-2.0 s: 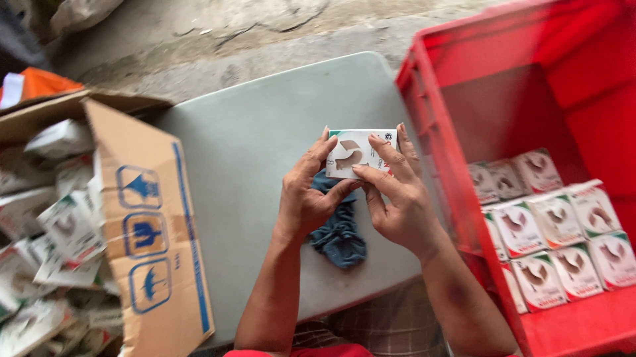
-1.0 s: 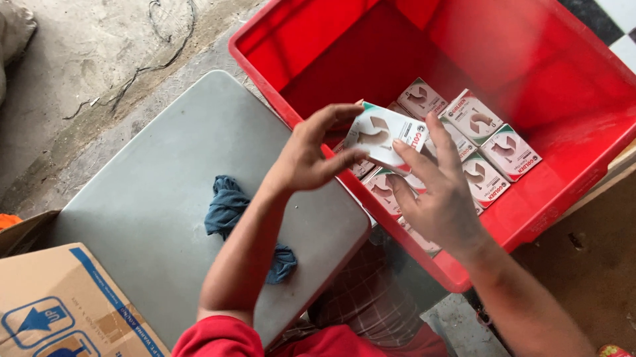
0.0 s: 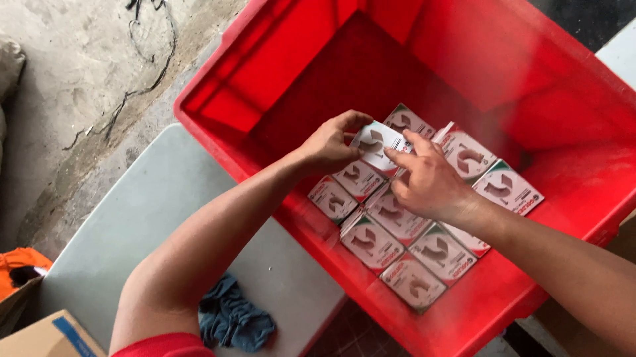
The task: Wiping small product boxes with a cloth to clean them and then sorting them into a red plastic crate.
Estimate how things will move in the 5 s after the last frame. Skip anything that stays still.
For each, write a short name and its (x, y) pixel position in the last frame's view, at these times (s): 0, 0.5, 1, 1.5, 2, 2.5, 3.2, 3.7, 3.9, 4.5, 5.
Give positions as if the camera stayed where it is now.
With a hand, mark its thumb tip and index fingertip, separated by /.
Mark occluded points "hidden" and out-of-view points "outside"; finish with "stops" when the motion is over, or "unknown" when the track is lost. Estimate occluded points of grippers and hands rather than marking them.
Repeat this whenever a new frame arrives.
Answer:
small white product box: (380, 147) (381, 137) (381, 150) (381, 150) (380, 152) (380, 155) (382, 154) stops
left hand: (363, 158)/(378, 123) (365, 150)/(384, 115) (370, 155)/(384, 131) (362, 152)/(385, 131) (359, 163)/(384, 132) (355, 164)/(382, 138) (360, 168)/(368, 161) (374, 155)/(379, 150) (374, 158)/(377, 149) (379, 157)/(388, 145) (376, 168)/(389, 146)
right hand: (397, 184)/(386, 152) (397, 170)/(385, 156) (375, 173)/(397, 165) (370, 177)/(389, 155) (373, 166)/(400, 146) (370, 174)/(390, 140) (368, 176)/(390, 152) (397, 166)/(405, 164) (393, 172)/(393, 157) (393, 174)/(394, 154) (392, 180)/(397, 150)

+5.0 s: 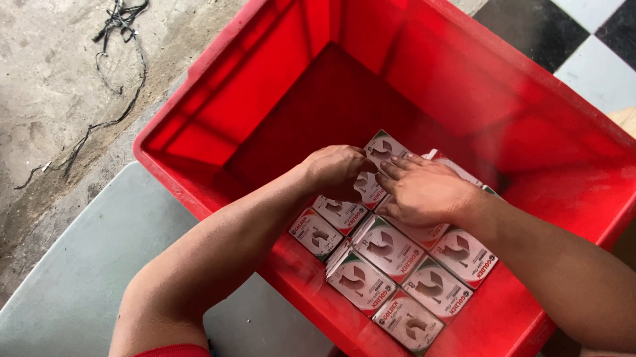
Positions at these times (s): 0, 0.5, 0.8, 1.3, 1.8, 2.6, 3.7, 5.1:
left hand: (359, 198)/(372, 175) (358, 190)/(370, 169) (331, 189)/(347, 173) outside/(139, 355) outside outside outside outside
right hand: (377, 211)/(380, 178) (379, 206)/(373, 177) (368, 215)/(354, 180) outside outside outside outside outside

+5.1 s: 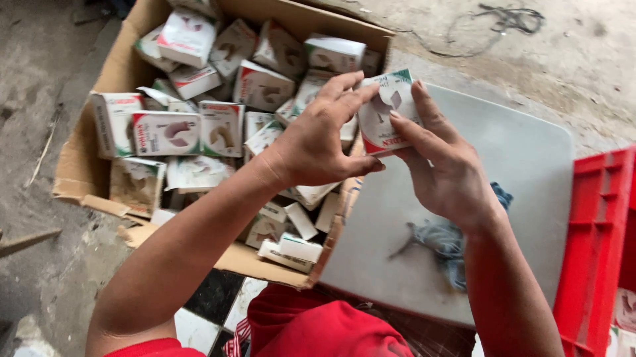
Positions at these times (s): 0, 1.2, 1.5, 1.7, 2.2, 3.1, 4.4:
small white product box: (388, 112) (459, 196) (454, 186) (451, 199) (447, 191) (451, 197) (457, 192)
blue cloth: (457, 233) (457, 233) (457, 233) (457, 233) (475, 218) (469, 225) (468, 221)
left hand: (380, 168)/(377, 86) (472, 230)/(456, 181) (465, 216)/(447, 169) (448, 217)/(444, 175) (435, 209)/(444, 166) (433, 214)/(446, 179) (447, 211)/(452, 174)
right hand: (398, 148)/(396, 118) (463, 211)/(456, 190) (465, 218)/(478, 177) (475, 221)/(478, 190) (491, 195)/(483, 175) (465, 206)/(476, 185) (465, 198)/(466, 187)

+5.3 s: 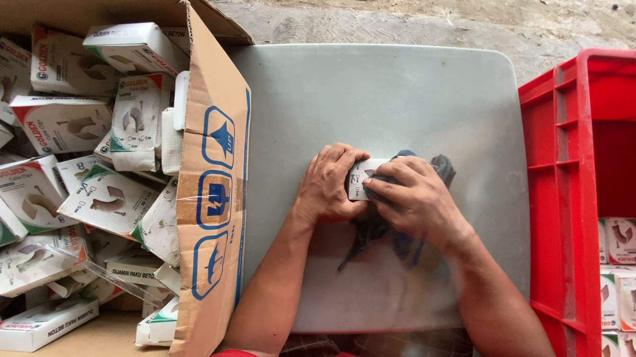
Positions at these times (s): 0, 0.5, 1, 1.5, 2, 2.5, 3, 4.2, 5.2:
small white product box: (376, 178) (377, 173) (378, 174) (378, 172) (379, 173) (379, 170) (382, 173) (385, 172) (382, 164)
left hand: (368, 206)/(368, 157) (372, 197)/(364, 148) (368, 199)/(366, 147) (366, 197)/(366, 147) (367, 199)/(357, 134) (365, 196)/(357, 140) (364, 201)/(369, 151) (366, 197)/(368, 152) (378, 192)/(371, 160)
right hand: (371, 205)/(364, 185) (384, 190)/(382, 167) (406, 171)/(409, 159) (380, 206)/(366, 189) (383, 173)/(376, 156) (367, 200)/(350, 188) (412, 208)/(392, 207) (392, 204)/(377, 192) (400, 167)/(394, 155)

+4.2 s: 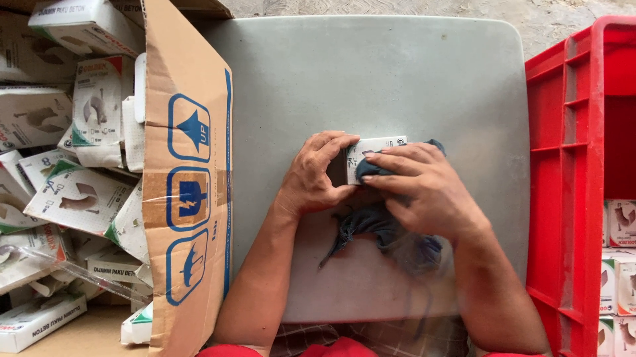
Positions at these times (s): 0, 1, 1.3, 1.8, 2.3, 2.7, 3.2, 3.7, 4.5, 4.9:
blue cloth: (396, 208) (390, 200) (380, 199) (393, 201) (399, 203) (392, 208) (387, 206) (391, 206) (400, 212) (395, 213)
left hand: (357, 187)/(359, 139) (369, 183)/(361, 148) (358, 168)/(355, 150) (356, 174)/(356, 152) (356, 170)/(348, 130) (361, 196)/(353, 139) (355, 189)/(354, 139) (358, 191)/(355, 135) (353, 192)/(360, 147) (362, 193)/(367, 160)
right hand: (384, 195)/(368, 182) (392, 156)/(385, 144) (368, 191)/(348, 175) (376, 186)/(364, 177) (408, 159)/(402, 145) (393, 170)/(388, 162) (385, 166)/(375, 154) (383, 178)/(379, 157) (411, 183)/(401, 176) (390, 182)/(384, 167)

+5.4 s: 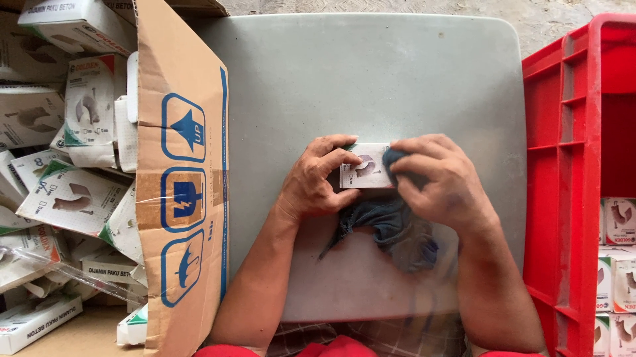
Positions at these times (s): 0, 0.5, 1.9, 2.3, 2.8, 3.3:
left hand: (361, 192)/(359, 164) (362, 193)/(360, 156) (358, 192)/(351, 128) (359, 192)/(352, 131) (361, 195)/(348, 127) (360, 182)/(342, 130)
right hand: (396, 177)/(391, 166) (389, 166)/(388, 152) (349, 206)/(336, 180) (362, 194)/(374, 143) (349, 215)/(349, 164) (362, 202)/(353, 168)

